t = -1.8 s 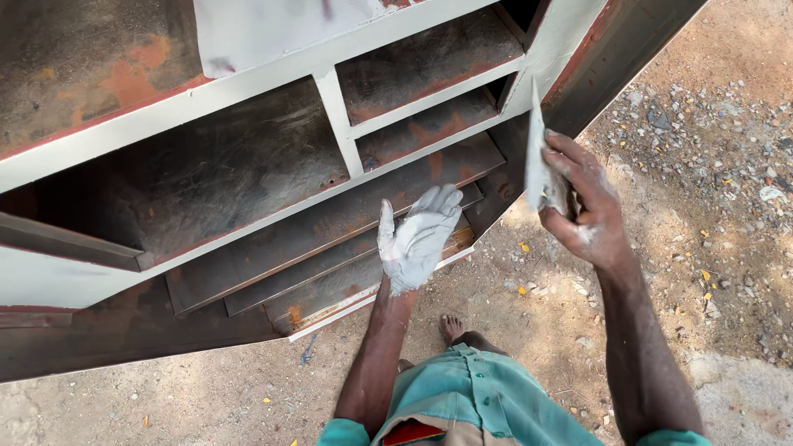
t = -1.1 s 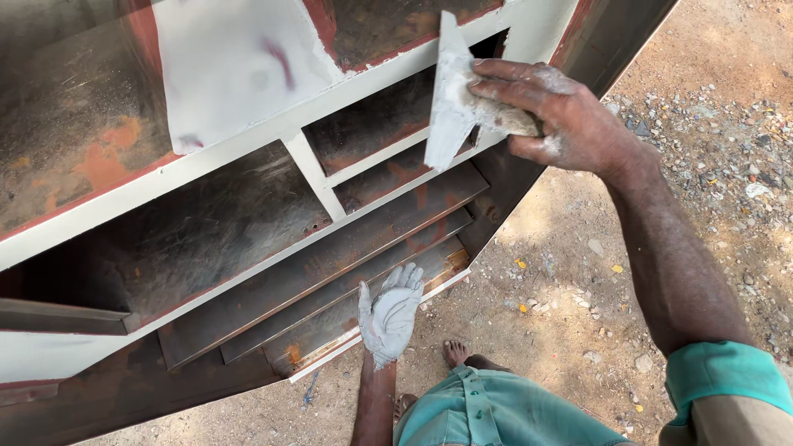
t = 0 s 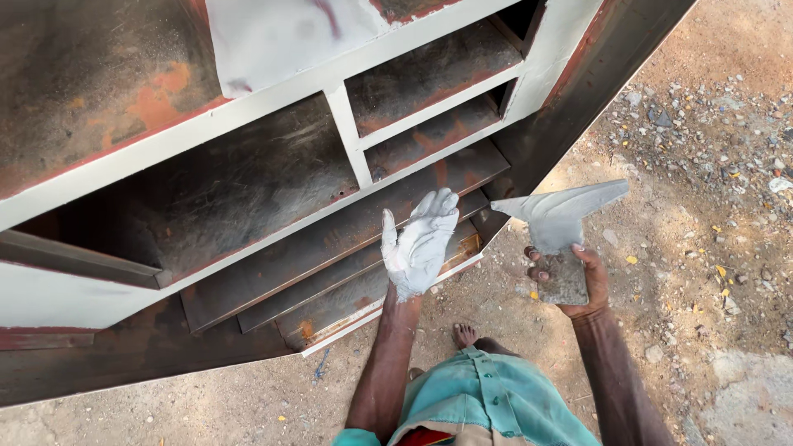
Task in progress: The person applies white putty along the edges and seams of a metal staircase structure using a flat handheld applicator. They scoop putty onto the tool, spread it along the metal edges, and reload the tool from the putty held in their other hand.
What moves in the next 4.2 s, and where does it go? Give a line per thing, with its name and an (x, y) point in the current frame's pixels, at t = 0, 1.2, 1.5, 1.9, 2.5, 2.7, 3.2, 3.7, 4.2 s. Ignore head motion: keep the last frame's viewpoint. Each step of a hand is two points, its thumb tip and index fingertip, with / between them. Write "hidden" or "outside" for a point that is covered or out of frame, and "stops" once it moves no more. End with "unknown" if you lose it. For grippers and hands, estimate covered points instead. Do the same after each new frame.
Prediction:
wide flat putty scraper: (558, 233) (472, 278) (419, 177) (407, 179) (400, 172) (394, 171) (397, 163) (447, 155) (434, 160)
left hand: (385, 210)/(434, 191) (355, 258)/(389, 252) (363, 343)/(383, 333) (353, 394)/(373, 382) (357, 379)/(378, 369) (358, 383)/(378, 373) (362, 379)/(384, 368) (370, 366)/(392, 360) (379, 359)/(399, 353)
right hand: (578, 249)/(551, 225) (487, 291)/(462, 278) (419, 219)/(433, 178) (401, 199)/(419, 170) (395, 204)/(408, 166) (391, 202)/(402, 166) (395, 198)/(406, 161) (436, 181)/(463, 148) (428, 196)/(445, 159)

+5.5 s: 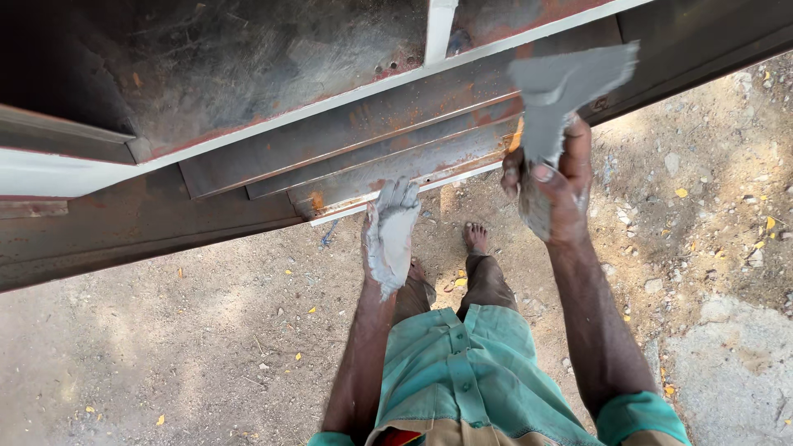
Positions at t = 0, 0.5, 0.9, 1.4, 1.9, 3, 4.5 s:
wide flat putty scraper: (551, 111) (460, 225) (470, 216) (625, 49) (543, 24) outside outside
left hand: (368, 208)/(397, 183) (401, 170)/(465, 141) (445, 134)/(511, 136) (394, 217)/(422, 211) (384, 255)/(407, 249) (392, 241)/(417, 237) (400, 239)/(424, 237)
right hand: (542, 173)/(549, 121) (480, 277)/(471, 222) (499, 282)/(492, 237) (589, 122)/(657, 52) (525, 74)/(577, 16) (544, 66)/(601, 2) (582, 41)/outside

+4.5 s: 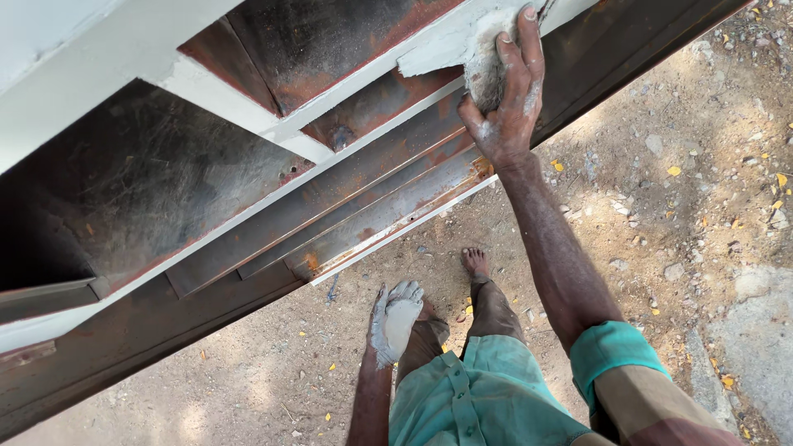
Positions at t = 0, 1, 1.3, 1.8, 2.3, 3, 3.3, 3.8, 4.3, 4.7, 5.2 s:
wide flat putty scraper: (486, 40) (493, 213) (394, 253) (483, 215) (643, 121) outside outside outside (639, 126) (489, 251) (546, 184)
left hand: (381, 290)/(406, 282) (322, 236)/(372, 196) (322, 221)/(355, 184) (305, 247)/(342, 204) (337, 226)/(398, 195) (346, 248)/(392, 224) (344, 247)/(390, 224) (354, 226)/(400, 210) (356, 164)/(410, 136) (401, 169)/(470, 152) (328, 203)/(391, 170)
right hand: (473, 91)/(501, 40) (528, 234)/(481, 205) (431, 295)/(404, 248) (512, 241)/(487, 222) (668, 145)/(658, 96) outside outside outside (686, 149)/(622, 99) (489, 311)/(492, 250) (535, 208)/(542, 163)

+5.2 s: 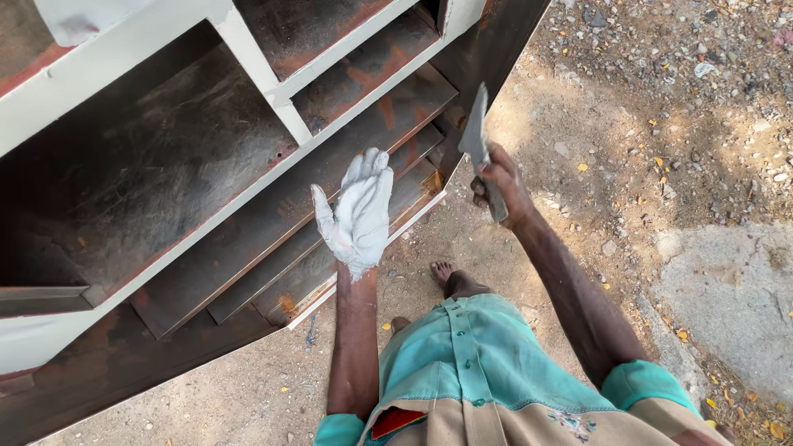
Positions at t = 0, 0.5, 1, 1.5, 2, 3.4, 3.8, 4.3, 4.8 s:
wide flat putty scraper: (481, 155) (498, 46) (498, 42) (472, 51) (515, 158) (486, 179) (481, 153) (490, 44) (461, 64)
left hand: (310, 189)/(359, 156) (316, 273)/(352, 245) (315, 271)/(350, 243) (321, 259)/(355, 239) (358, 172)/(408, 159) (334, 196)/(376, 171) (347, 211)/(380, 194) (327, 262)/(361, 236) (328, 254)/(362, 228)
right hand: (477, 172)/(474, 142) (505, 23)/(501, 21) (518, 9)/(504, 16) (475, 40)/(477, 21) (553, 174)/(513, 155) (497, 188)/(482, 175) (494, 160)/(483, 151) (501, 24)/(493, 15) (465, 53)/(463, 36)

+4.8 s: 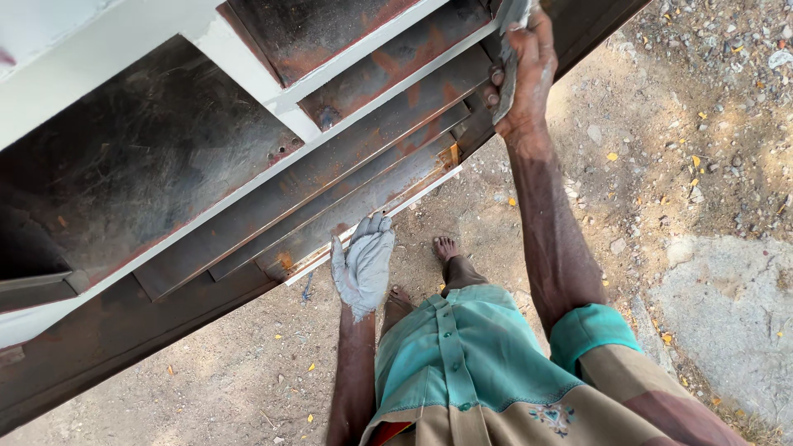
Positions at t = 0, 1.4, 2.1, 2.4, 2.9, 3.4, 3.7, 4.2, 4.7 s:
wide flat putty scraper: (512, 47) (508, 40) (459, 65) (377, 116) (399, 254) (421, 253) (464, 233) (486, 178) (471, 60)
left hand: (330, 237)/(369, 214) (304, 267)/(339, 235) (304, 279)/(339, 249) (294, 291)/(327, 260) (272, 260)/(324, 232) (268, 253)/(312, 202) (320, 238)/(382, 206) (298, 259)/(346, 224) (306, 283)/(342, 243)
right hand: (520, 36)/(522, 10) (525, 14)/outside (464, 51)/(465, 32) (371, 117)/(378, 85) (438, 274)/(395, 252) (441, 294)/(424, 247) (501, 251)/(458, 228) (503, 215)/(495, 176) (531, 95)/(491, 45)

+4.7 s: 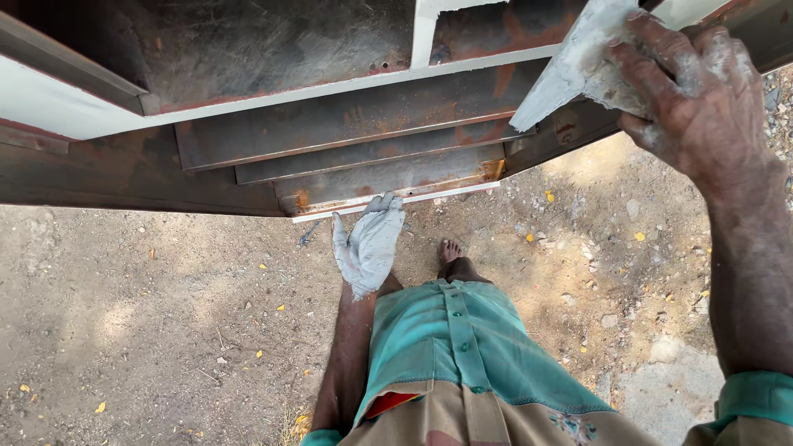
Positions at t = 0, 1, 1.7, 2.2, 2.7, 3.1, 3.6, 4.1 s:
wide flat putty scraper: (589, 64) (502, 190) (447, 213) (486, 128) (518, 89) (662, 92) (642, 173) (736, 20)
left hand: (332, 216)/(380, 194) (340, 163)/(411, 124) (391, 153)/(437, 129) (336, 216)/(380, 197) (338, 234)/(377, 213) (382, 185)/(432, 167) (405, 149)/(476, 134) (410, 192)/(461, 179)
right hand: (626, 121)/(618, 55) (537, 215)/(492, 190) (461, 260)/(464, 211) (490, 171)/(500, 118) (527, 124)/(532, 76) (633, 133)/(660, 86) (616, 204)/(626, 178) outside/(749, 31)

